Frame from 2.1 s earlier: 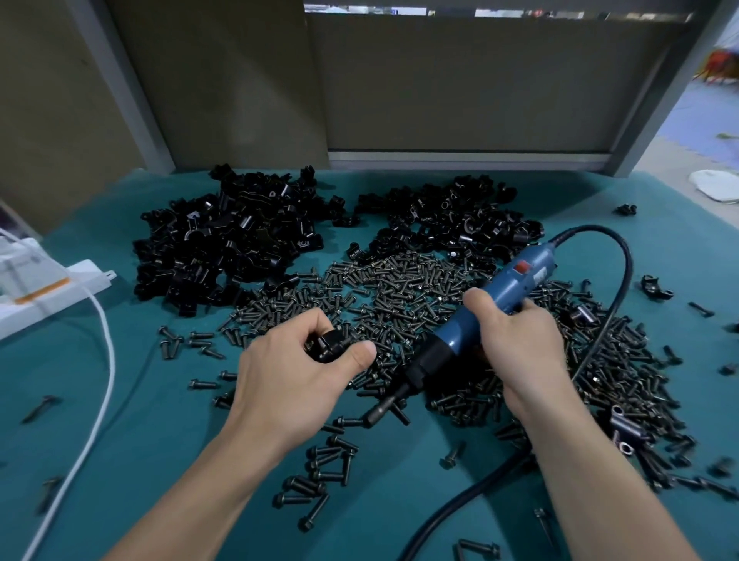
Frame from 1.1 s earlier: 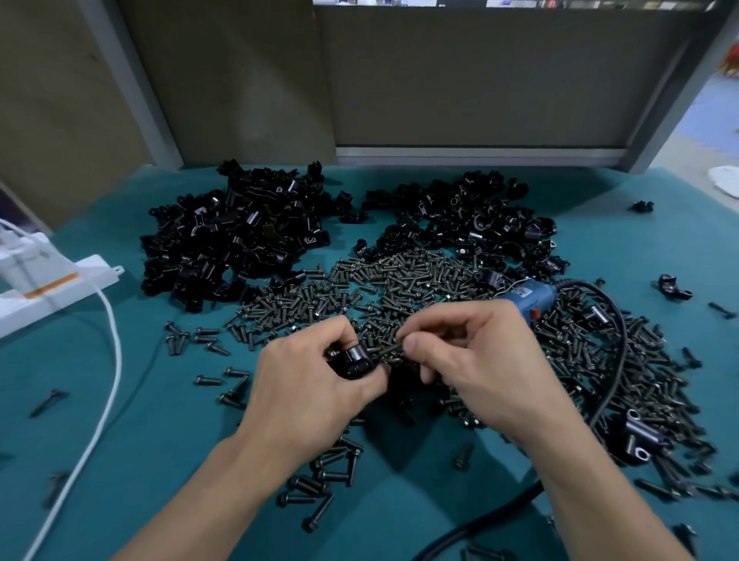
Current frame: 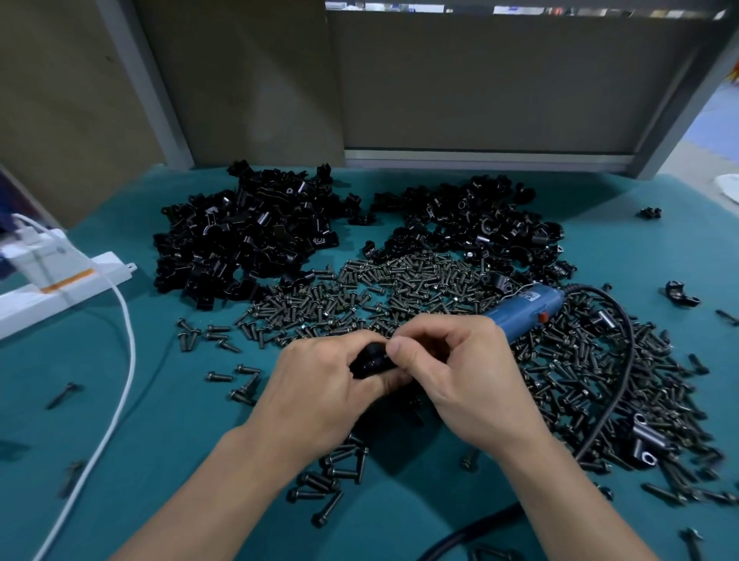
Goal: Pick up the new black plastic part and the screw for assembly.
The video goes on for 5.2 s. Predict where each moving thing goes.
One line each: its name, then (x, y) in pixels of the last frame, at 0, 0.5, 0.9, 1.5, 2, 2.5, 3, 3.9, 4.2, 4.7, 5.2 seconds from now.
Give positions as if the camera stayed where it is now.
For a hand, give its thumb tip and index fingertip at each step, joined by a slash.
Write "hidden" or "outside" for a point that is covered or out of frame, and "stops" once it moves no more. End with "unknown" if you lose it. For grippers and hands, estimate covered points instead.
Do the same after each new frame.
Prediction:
blue electric screwdriver: (508, 320) (508, 320) (508, 320) (508, 320) (508, 320) (508, 320) (508, 320) (508, 320) (508, 320) (508, 320) (469, 344)
black plastic clamp assembly: (371, 360) (364, 350) (368, 356) (368, 361) (364, 352) (372, 346) (372, 345) (377, 350) (366, 340) (361, 341) (341, 327)
dark metal screw: (391, 349) (388, 348) (387, 347) (385, 346) (383, 345) (389, 338) (389, 337) (383, 336) (381, 336) (383, 334) (365, 315)
left hand: (410, 367)/(398, 346) (397, 357)/(385, 347) (408, 367)/(380, 371) (415, 380)/(390, 383) (411, 370)/(384, 374) (391, 349)/(394, 335) (392, 343)/(403, 322) (390, 347)/(383, 372) (379, 347)/(392, 352) (388, 339)/(393, 346) (380, 321)/(383, 313)
right hand: (388, 339)/(387, 360) (397, 349)/(386, 344) (389, 343)/(401, 363) (386, 348)/(393, 364) (391, 347)/(412, 374) (401, 337)/(395, 346) (401, 329)/(407, 348) (392, 341)/(397, 352) (387, 342)/(382, 354) (395, 328)/(397, 359) (492, 289)/(476, 320)

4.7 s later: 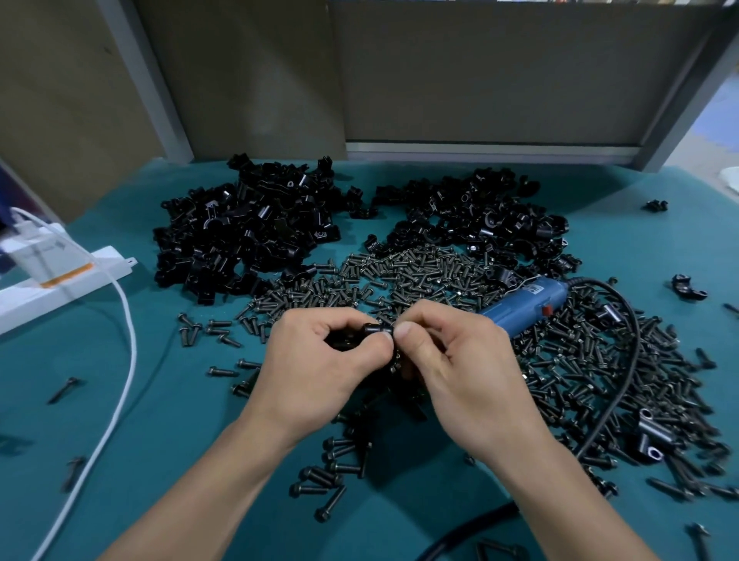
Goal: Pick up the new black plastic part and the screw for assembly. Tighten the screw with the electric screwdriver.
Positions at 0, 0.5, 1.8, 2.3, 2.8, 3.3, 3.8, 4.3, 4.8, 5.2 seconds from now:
blue electric screwdriver: (503, 316) (473, 338) (468, 343) (523, 320) (536, 276) (545, 255) (541, 274) (537, 281) (539, 282) (558, 288)
black plastic clamp assembly: (364, 335) (343, 322) (380, 339) (332, 306) (338, 314) (341, 321) (346, 320) (347, 324) stops
dark metal screw: (386, 329) (367, 309) (406, 331) (350, 289) (358, 301) (359, 309) (366, 307) (367, 313) stops
left hand: (391, 333)/(396, 340) (383, 315)/(386, 307) (407, 341)/(402, 335) (354, 294)/(356, 299) (366, 310)/(365, 295) (375, 318)/(370, 303) (378, 321)/(377, 304) (382, 324)/(379, 308) (387, 326)/(380, 306) (383, 326)/(376, 312)
right hand: (397, 322)/(400, 353) (497, 282)/(480, 314) (482, 285)/(510, 330) (529, 256)/(548, 258) (544, 213)/(554, 198) (621, 171)/(555, 194) (594, 207)/(562, 205) (589, 220)/(553, 214) (597, 229)/(546, 214) (629, 246)/(575, 215)

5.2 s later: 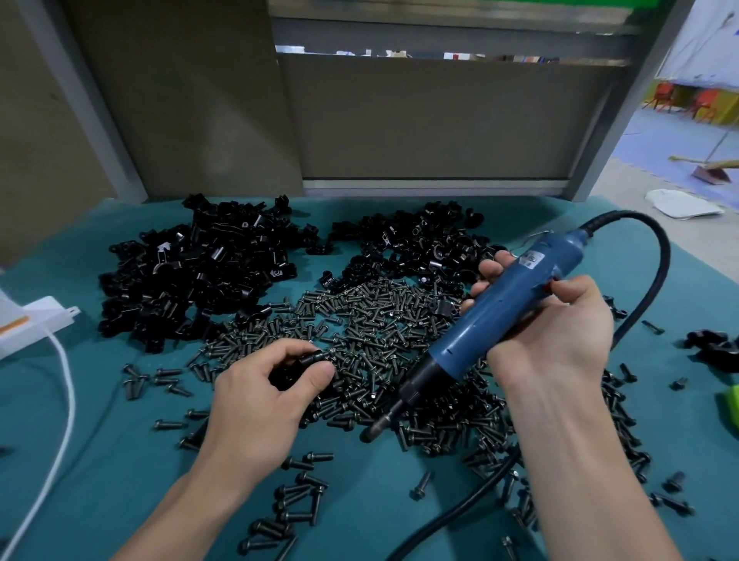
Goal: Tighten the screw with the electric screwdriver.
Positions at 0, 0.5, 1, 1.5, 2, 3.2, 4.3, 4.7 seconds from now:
blue electric screwdriver: (483, 324) (404, 326) (427, 298) (483, 333) (479, 337) (470, 335) (410, 327) (405, 328)
black plastic clamp assembly: (298, 369) (295, 366) (292, 370) (309, 380) (328, 402) (323, 394) (370, 308) (393, 324)
dark metal screw: (318, 356) (310, 352) (303, 354) (325, 370) (354, 397) hidden hidden hidden
left hand: (329, 368)/(324, 353) (324, 357)/(318, 360) (316, 350)/(302, 380) (335, 372)/(309, 386) (362, 417)/(336, 405) (351, 406)/(325, 418) (383, 306)/(371, 306) (409, 335)/(414, 319)
right hand: (540, 282)/(499, 254) (401, 327)/(402, 266) (367, 323)/(373, 296) (469, 298)/(480, 300) (472, 293)/(479, 292) (465, 297)/(473, 286) (399, 297)/(425, 332) (407, 284)/(391, 305)

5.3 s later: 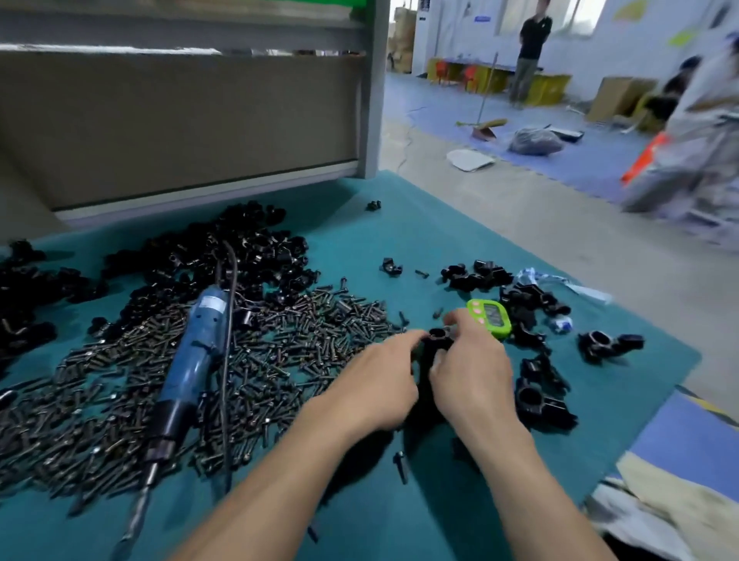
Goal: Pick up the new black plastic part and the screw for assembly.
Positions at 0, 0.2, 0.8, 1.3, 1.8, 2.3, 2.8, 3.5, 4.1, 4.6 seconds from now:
black plastic clamp body: hidden hidden hidden outside (33, 379) (58, 354) (47, 392) outside (41, 397) (36, 415)
left hand: (401, 372)/(435, 325) (360, 329)/(382, 283) outside outside (25, 393)/(17, 353) (44, 382)/(43, 344) (3, 431)/outside (12, 420)/(17, 361) (74, 400)/(85, 368) (44, 407)/(61, 390)
right hand: (449, 356)/(444, 324) (406, 336)/(396, 312) (50, 365)/(30, 314) outside (42, 386)/(6, 401) (62, 381)/(39, 362) (54, 415)/(65, 371) (30, 430)/(18, 406) (80, 418)/(51, 418) (161, 295)/(150, 284)

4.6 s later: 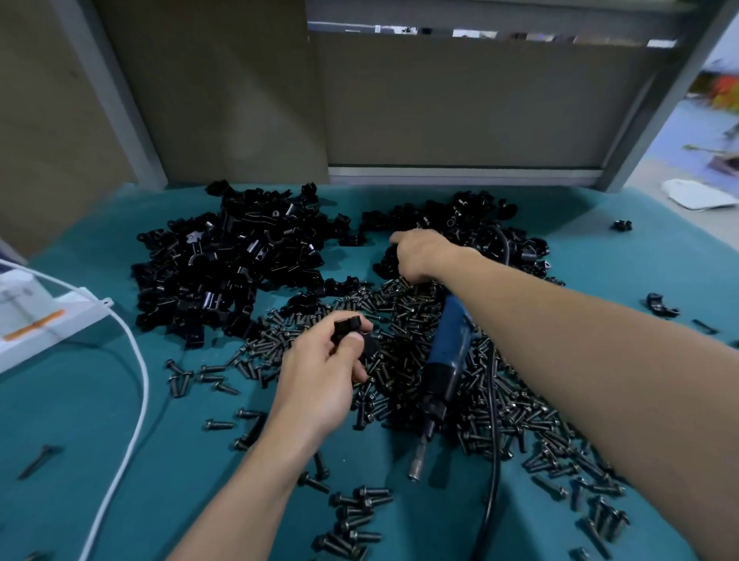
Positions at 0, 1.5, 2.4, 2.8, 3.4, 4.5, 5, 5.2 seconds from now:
black plastic clamp body: (350, 332) (359, 347) (367, 368) (363, 370) (363, 366) (357, 363) (233, 315) (228, 314)
black plastic clamp cap: hidden (410, 318) (395, 336) (384, 341) (385, 338) (381, 358) (252, 297) (248, 298)
left hand: (352, 328)/(374, 319) (397, 333)/(384, 353) (380, 334)/(391, 342) (382, 336)/(401, 338) (366, 333)/(385, 344) (378, 365)/(385, 341) (237, 289)/(242, 300) (235, 288)/(239, 299)
right hand: (410, 259)/(397, 246) (409, 317)/(403, 297) (389, 343)/(372, 320) (397, 333)/(394, 326) (389, 348)/(391, 313) (368, 379)/(388, 361) (366, 411)/(328, 372) (396, 373)/(359, 323)

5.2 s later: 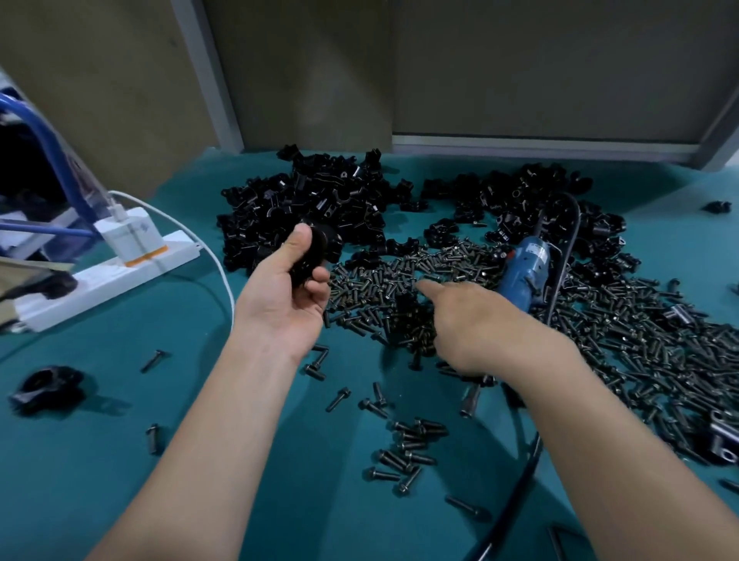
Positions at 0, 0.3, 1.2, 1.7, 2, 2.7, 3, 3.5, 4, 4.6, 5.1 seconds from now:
black plastic clamp body: (307, 254) (317, 259) (407, 312) (421, 300) (424, 300) (421, 299) (419, 296) stops
black plastic clamp cap: (324, 242) (329, 250) (420, 299) (436, 292) (439, 292) (436, 285) stops
dark metal screw: hidden hidden (455, 277) (462, 283) (451, 290) (442, 287) (444, 288) (439, 287) (448, 283) (447, 288) hidden
left hand: (314, 232)/(318, 241) (325, 242)/(327, 253) (419, 297)/(417, 287) (435, 305)/(428, 280) (442, 307)/(434, 284) (440, 301)/(427, 276) (447, 303)/(434, 270) (450, 297)/(442, 260) (445, 299)/(434, 270) (452, 300)/(447, 260) (449, 299)/(434, 263)
right hand: (453, 327)/(419, 279) (433, 322)/(422, 321) (456, 284)/(447, 268) (464, 279)/(468, 281) (453, 282)/(459, 280) (450, 280)/(459, 282) (457, 274)/(464, 285) (455, 276)/(464, 289) (457, 276)/(466, 288) (454, 272)/(459, 305) (444, 288)/(457, 299)

